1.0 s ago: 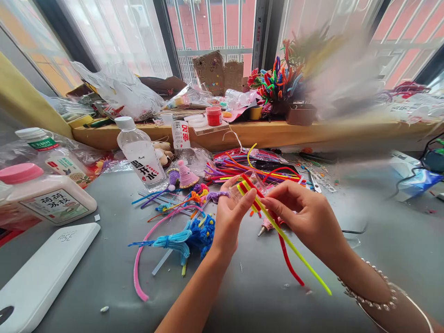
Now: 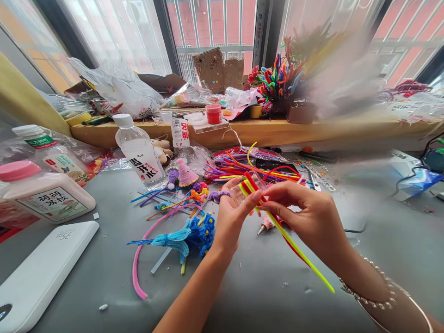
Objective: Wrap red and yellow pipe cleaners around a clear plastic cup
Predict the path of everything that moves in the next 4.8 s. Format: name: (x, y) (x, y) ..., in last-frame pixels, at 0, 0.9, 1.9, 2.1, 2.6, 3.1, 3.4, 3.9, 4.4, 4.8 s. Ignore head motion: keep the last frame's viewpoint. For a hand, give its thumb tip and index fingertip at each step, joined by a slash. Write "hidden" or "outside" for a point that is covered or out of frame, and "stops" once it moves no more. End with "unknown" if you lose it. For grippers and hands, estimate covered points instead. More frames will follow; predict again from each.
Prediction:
clear plastic cup: (251, 191) (252, 192) (256, 198) (256, 198) (259, 199) (257, 198) (260, 196) (259, 195) (259, 196) (254, 197)
neon yellow pipe cleaner: (286, 236) (292, 256) (294, 261) (292, 260) (292, 259) (288, 260) (286, 258) (282, 259) (285, 260) (288, 261)
red pipe cleaner: (280, 229) (280, 239) (285, 249) (285, 248) (285, 248) (284, 243) (278, 248) (275, 249) (280, 254) (280, 250)
left hand: (259, 191)/(242, 174) (264, 192)/(261, 186) (272, 198)/(264, 186) (273, 198)/(266, 187) (278, 202)/(261, 175) (275, 201)/(265, 184) (271, 199)/(267, 184) (274, 200)/(260, 183) (274, 200)/(253, 175) (269, 198)/(247, 171)
right hand: (264, 204)/(263, 200) (270, 201)/(268, 196) (272, 210)/(259, 184) (272, 211)/(259, 183) (273, 212)/(260, 184) (275, 213)/(259, 184) (271, 215)/(261, 183) (268, 213)/(259, 183) (275, 191)/(262, 184) (268, 189)/(257, 184)

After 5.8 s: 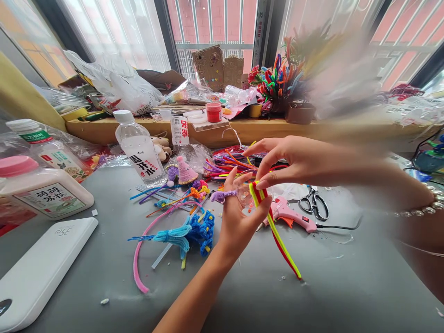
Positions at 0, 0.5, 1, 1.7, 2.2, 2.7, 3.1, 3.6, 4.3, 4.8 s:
clear plastic cup: (250, 195) (250, 194) (249, 186) (249, 180) (255, 185) (255, 185) (256, 186) (257, 185) stops
neon yellow pipe cleaner: (275, 233) (282, 238) (291, 201) (318, 165) (318, 162) (316, 173) (316, 173) (317, 173) stops
red pipe cleaner: (275, 239) (278, 228) (282, 195) (287, 176) (292, 173) (293, 174) (294, 174) stops
left hand: (269, 198)/(240, 167) (272, 199)/(248, 171) (254, 185)/(241, 171) (248, 182)/(246, 175) (244, 181)/(242, 169) (246, 182)/(242, 169) (248, 183)/(244, 171) (249, 183)/(245, 173) (251, 181)/(247, 173) (253, 181)/(250, 174)
right hand: (258, 187)/(259, 189) (258, 181)/(259, 188) (270, 170)/(263, 160) (271, 200)/(264, 194) (290, 179)/(280, 175) (291, 180)/(282, 176) (291, 178)/(283, 177) (291, 179)/(283, 177) (293, 175)/(287, 175) (292, 175)/(288, 175)

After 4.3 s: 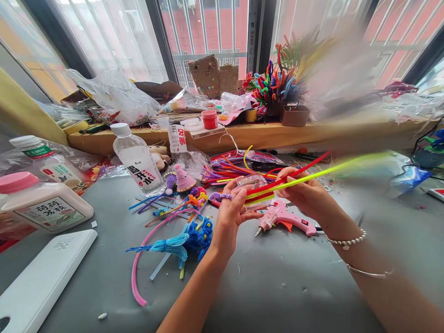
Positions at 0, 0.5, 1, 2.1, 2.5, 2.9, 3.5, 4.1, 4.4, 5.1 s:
clear plastic cup: (255, 191) (255, 191) (254, 191) (255, 191) (257, 191) (258, 190) (260, 192) (263, 194) (264, 194) (257, 192)
neon yellow pipe cleaner: (312, 176) (312, 176) (312, 176) (312, 177) (314, 176) (316, 176) (318, 183) (322, 184) (324, 188) (315, 174)
left hand: (245, 188)/(242, 179) (246, 188)/(245, 179) (246, 189)/(243, 178) (245, 188)/(243, 178) (252, 193)/(243, 179) (251, 192)/(245, 180) (252, 193)/(246, 183) (256, 194)/(250, 185) (257, 194)/(252, 185) (251, 190)/(249, 185)
right hand: (286, 180)/(281, 180) (286, 179)/(282, 179) (284, 179)/(281, 180) (284, 180)/(282, 180) (285, 178)/(283, 180) (287, 176)/(283, 180) (280, 183)/(280, 184) (282, 179)/(283, 180) (282, 179)/(283, 180) (277, 176)/(274, 182)

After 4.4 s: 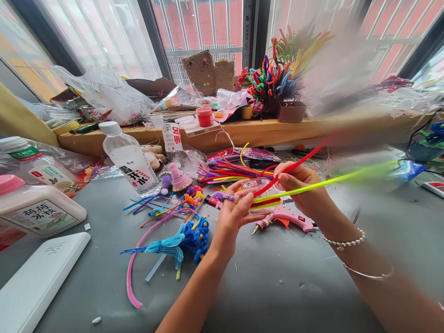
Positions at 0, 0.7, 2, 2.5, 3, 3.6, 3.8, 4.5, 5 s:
clear plastic cup: (259, 192) (252, 190) (223, 185) (228, 185) (236, 187) (243, 189) (244, 188) (250, 190) (251, 189)
neon yellow pipe cleaner: (319, 184) (311, 170) (240, 152) (257, 148) (275, 153) (281, 157) (282, 154) (286, 160) (289, 162)
red pipe cleaner: (289, 169) (280, 169) (224, 166) (232, 162) (256, 156) (260, 165) (270, 159) (275, 155) (278, 157)
pink hot glue gun: (282, 215) (282, 215) (278, 207) (289, 185) (287, 162) (294, 162) stops
left hand: (252, 192)/(248, 183) (246, 189)/(245, 183) (211, 180)/(215, 174) (214, 180)/(217, 172) (222, 183)/(227, 174) (231, 185)/(234, 178) (233, 186)/(239, 180) (240, 187)/(246, 185) (241, 188)/(240, 183)
right hand: (277, 176)/(279, 177) (272, 174)/(269, 179) (282, 214)/(284, 207) (288, 190)/(295, 190) (281, 169)/(289, 168) (285, 169)/(293, 165) (285, 169)/(293, 165) (284, 171)/(292, 165) (284, 172)/(292, 161)

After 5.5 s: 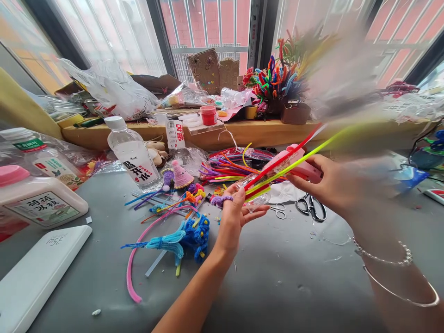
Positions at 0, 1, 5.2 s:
neon yellow pipe cleaner: (297, 162) (299, 161) (306, 162)

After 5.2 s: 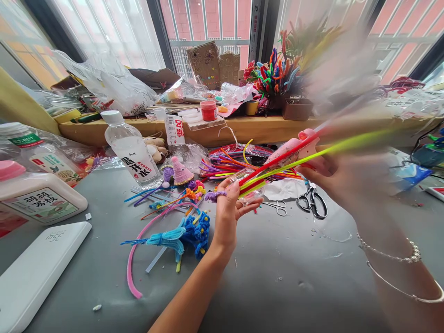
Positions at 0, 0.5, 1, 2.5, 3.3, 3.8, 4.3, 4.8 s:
clear plastic cup: (248, 185) (247, 184) (245, 183) (262, 190) (262, 191) (260, 190) stops
neon yellow pipe cleaner: (309, 158) (308, 157) (281, 159) (319, 184) (318, 180) (304, 179) stops
red pipe cleaner: (284, 154) (285, 154) (276, 158) (290, 186) (278, 188) (276, 186) (269, 187) (267, 187)
pink hot glue gun: hidden hidden (302, 152) (290, 206) stops
left hand: (238, 185)/(235, 179) (238, 183)/(236, 178) (234, 182)/(237, 176) (254, 187)/(246, 179) (254, 189)/(247, 178) (252, 188)/(245, 178) (251, 188)/(244, 176) (251, 188)/(242, 175)

